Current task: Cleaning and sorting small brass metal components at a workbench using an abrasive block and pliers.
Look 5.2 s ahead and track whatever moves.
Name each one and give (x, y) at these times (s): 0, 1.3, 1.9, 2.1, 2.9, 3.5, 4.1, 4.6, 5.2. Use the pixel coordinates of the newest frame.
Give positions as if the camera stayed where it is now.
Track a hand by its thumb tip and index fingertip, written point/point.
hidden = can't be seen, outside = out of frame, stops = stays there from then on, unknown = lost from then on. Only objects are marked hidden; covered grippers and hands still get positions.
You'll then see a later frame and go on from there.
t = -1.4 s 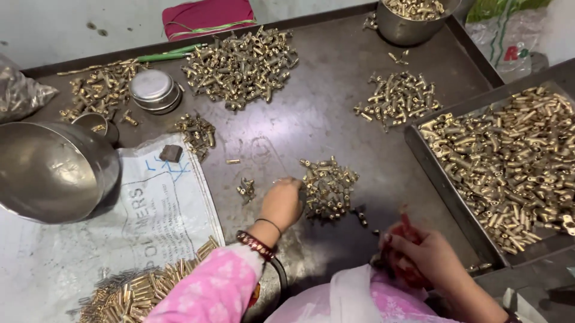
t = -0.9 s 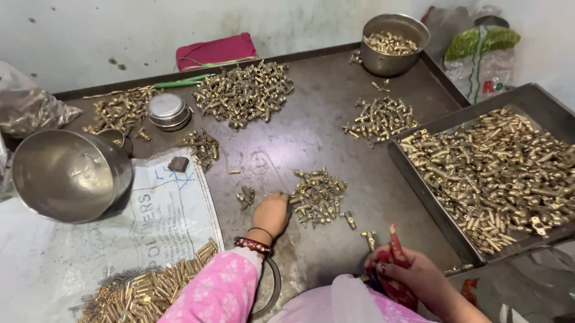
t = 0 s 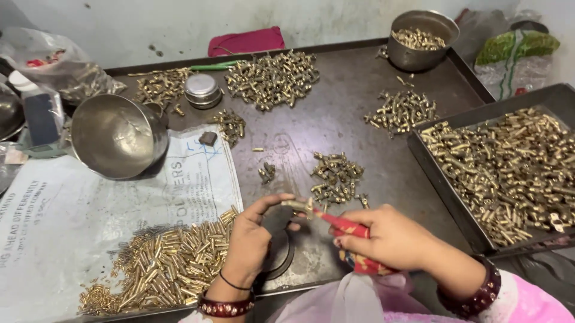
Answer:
pliers wrapped in red cloth: (358, 242) (322, 258) (315, 238) (334, 279) (375, 243) (388, 230) (408, 207) (366, 193) (360, 212)
small brass fitting: (300, 206) (303, 213) (301, 213) (299, 223) (324, 206) hidden hidden hidden hidden
left hand: (285, 216)/(291, 197) (296, 171)/(311, 145) (291, 178)/(299, 151) (299, 176)/(320, 160) (301, 195)/(309, 175) (318, 212)/(314, 193) (322, 209)/(331, 200) (318, 198)/(325, 185) (324, 213)/(324, 202)
right hand: (341, 241)/(334, 231) (296, 255)/(303, 256) (309, 230)/(314, 222) (307, 258)/(306, 264) (350, 237)/(345, 241) (380, 220)/(367, 216) (402, 198)/(396, 184) (369, 194)/(365, 176) (348, 192)/(338, 188)

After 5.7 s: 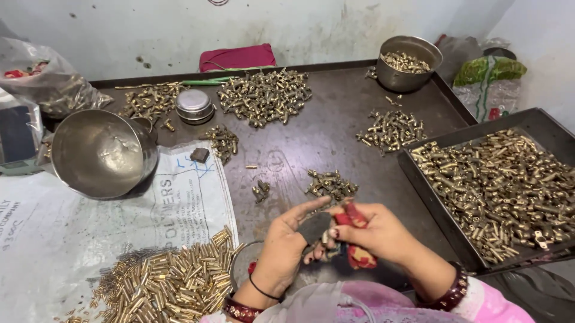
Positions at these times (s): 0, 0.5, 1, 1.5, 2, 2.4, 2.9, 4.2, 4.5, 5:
pliers wrapped in red cloth: (355, 235) (346, 236) (334, 216) (381, 223) (404, 262) (404, 256) (339, 250) (308, 262) (316, 263) (326, 234)
small brass fitting: hidden (315, 230) (301, 211) hidden hidden hidden hidden hidden hidden hidden
small brass fitting: hidden hidden hidden hidden hidden (278, 209) (292, 229) (296, 240) (298, 235) (313, 214)
left hand: (320, 225)/(329, 202) (289, 214)/(298, 205) (305, 224)/(313, 206) (270, 178)/(272, 164) (311, 171)/(316, 166) (277, 221)/(279, 206) (284, 241)/(289, 226) (287, 207)/(291, 193) (294, 200)/(304, 187) (299, 210)/(310, 194)
right hand: (340, 228)/(330, 218) (331, 240)/(329, 226) (321, 221)/(326, 211) (367, 219)/(371, 215) (402, 279)/(388, 257) (398, 253)/(390, 238) (327, 257)/(323, 243) (300, 257)/(305, 248) (297, 268)/(301, 270) (314, 232)/(324, 236)

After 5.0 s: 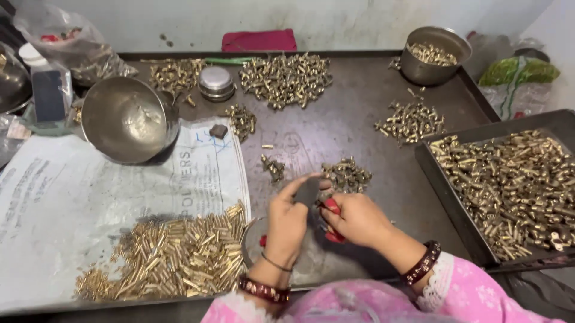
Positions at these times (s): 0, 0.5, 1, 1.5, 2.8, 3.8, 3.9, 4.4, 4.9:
pliers wrapped in red cloth: (332, 217) (391, 233) (403, 236) (388, 199) (371, 228) (353, 228) (349, 230) (341, 216) (351, 212)
small brass fitting: (322, 196) hidden hidden hidden (320, 255) (308, 213) (311, 208) (324, 215) (331, 197)
left hand: (309, 189)/(320, 175) (279, 216)/(288, 202) (306, 203)/(311, 198) (318, 201)/(328, 190) (338, 231)/(340, 221) (306, 189)/(315, 184) (306, 179)/(317, 177) (318, 192)/(330, 187) (316, 208)/(330, 191)
right hand: (321, 213)/(330, 219) (378, 218)/(370, 221) (390, 228)/(381, 231) (378, 197)/(371, 187) (367, 229)/(360, 216) (341, 226)/(333, 218) (336, 230)/(332, 222) (328, 222)/(340, 208) (339, 207)/(336, 202)

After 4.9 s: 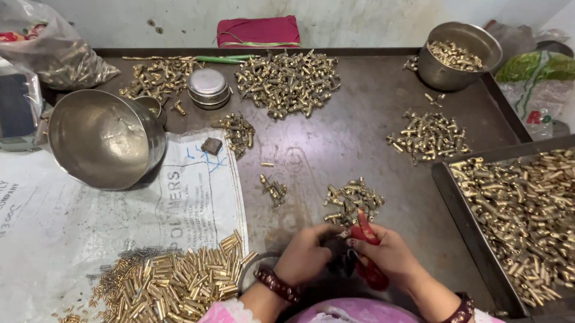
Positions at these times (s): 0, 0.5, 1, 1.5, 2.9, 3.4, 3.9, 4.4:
pliers wrapped in red cloth: (366, 249) (377, 243) (407, 296) outside (414, 314) (415, 295) (353, 262) (328, 257)
small brass fitting: hidden hidden hidden hidden (356, 292) (407, 302) (347, 257) (321, 232)
left hand: (328, 251)/(344, 229) (270, 182)/(273, 173) (314, 212)/(314, 202) (322, 202)/(327, 190) (358, 308)/(360, 286) (426, 261)/(460, 259) (330, 224)/(334, 194) (306, 214)/(306, 193)
right hand: (352, 244)/(348, 236) (367, 239)/(364, 230) outside/(381, 294) outside/(420, 322) outside/(389, 308) (427, 313)/(418, 286) (352, 282)/(361, 281) (326, 263)/(332, 258)

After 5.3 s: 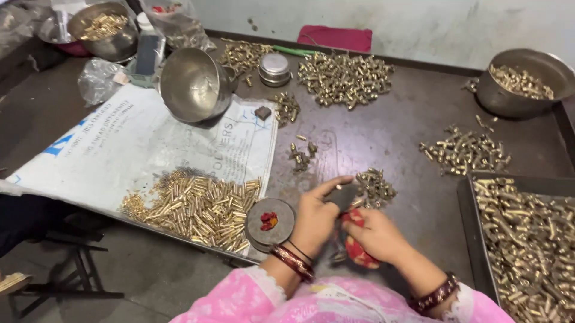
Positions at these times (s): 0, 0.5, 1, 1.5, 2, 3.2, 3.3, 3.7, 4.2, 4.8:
pliers wrapped in red cloth: (357, 235) (367, 243) (376, 226) (358, 214) (377, 255) (380, 241) (391, 236) (388, 240) (388, 223) (404, 229)
small brass fitting: (356, 201) (345, 213) (334, 226) (322, 239) hidden (351, 230) (367, 218) (363, 219) (354, 211) hidden
left hand: (346, 196)/(354, 179) (282, 200)/(296, 191) (322, 212)/(322, 206) (334, 211)/(343, 209) (354, 244)/(356, 244) (343, 181)/(351, 163) (352, 195)/(371, 179) (335, 235)/(351, 209) (332, 229)/(349, 203) (297, 158)/(307, 137)
right hand: (344, 227)/(342, 231) (355, 238)/(345, 236) (367, 218)/(362, 212) (362, 219)/(360, 200) (372, 252)/(373, 238) (367, 234)/(361, 223) (381, 225)/(374, 215) (377, 222)/(369, 212) (370, 216)/(369, 204) (395, 219)/(393, 209)

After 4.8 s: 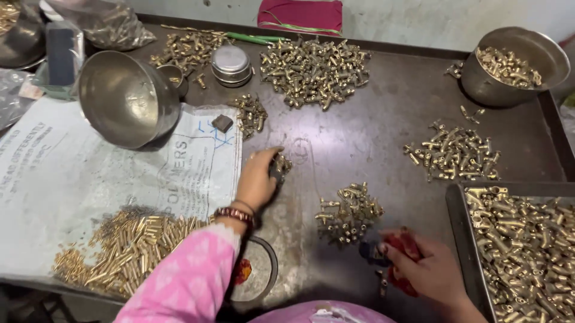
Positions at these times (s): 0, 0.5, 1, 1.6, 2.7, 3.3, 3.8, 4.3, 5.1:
pliers wrapped in red cloth: (400, 258) (396, 292) outside (374, 311) (318, 289) outside (340, 289) (341, 235) (369, 232)
small brass fitting: hidden hidden hidden (316, 264) (316, 257) (335, 305) (325, 250) (334, 219) hidden
left hand: (270, 175)/(279, 149) (321, 201)/(328, 189) (291, 211)/(298, 194) (307, 277)/(310, 257) (314, 217)/(329, 201) (363, 262)/(395, 244) (331, 233)/(357, 212) (319, 222)/(334, 197) (308, 201)/(307, 196)
right hand: (389, 247)/(385, 234) (393, 306)/(382, 281) outside/(408, 297) (359, 313)/(344, 292) (312, 285)/(323, 287) (334, 319)/(340, 311) (320, 276)/(322, 224) (332, 237)/(337, 231) (360, 224)/(353, 220)

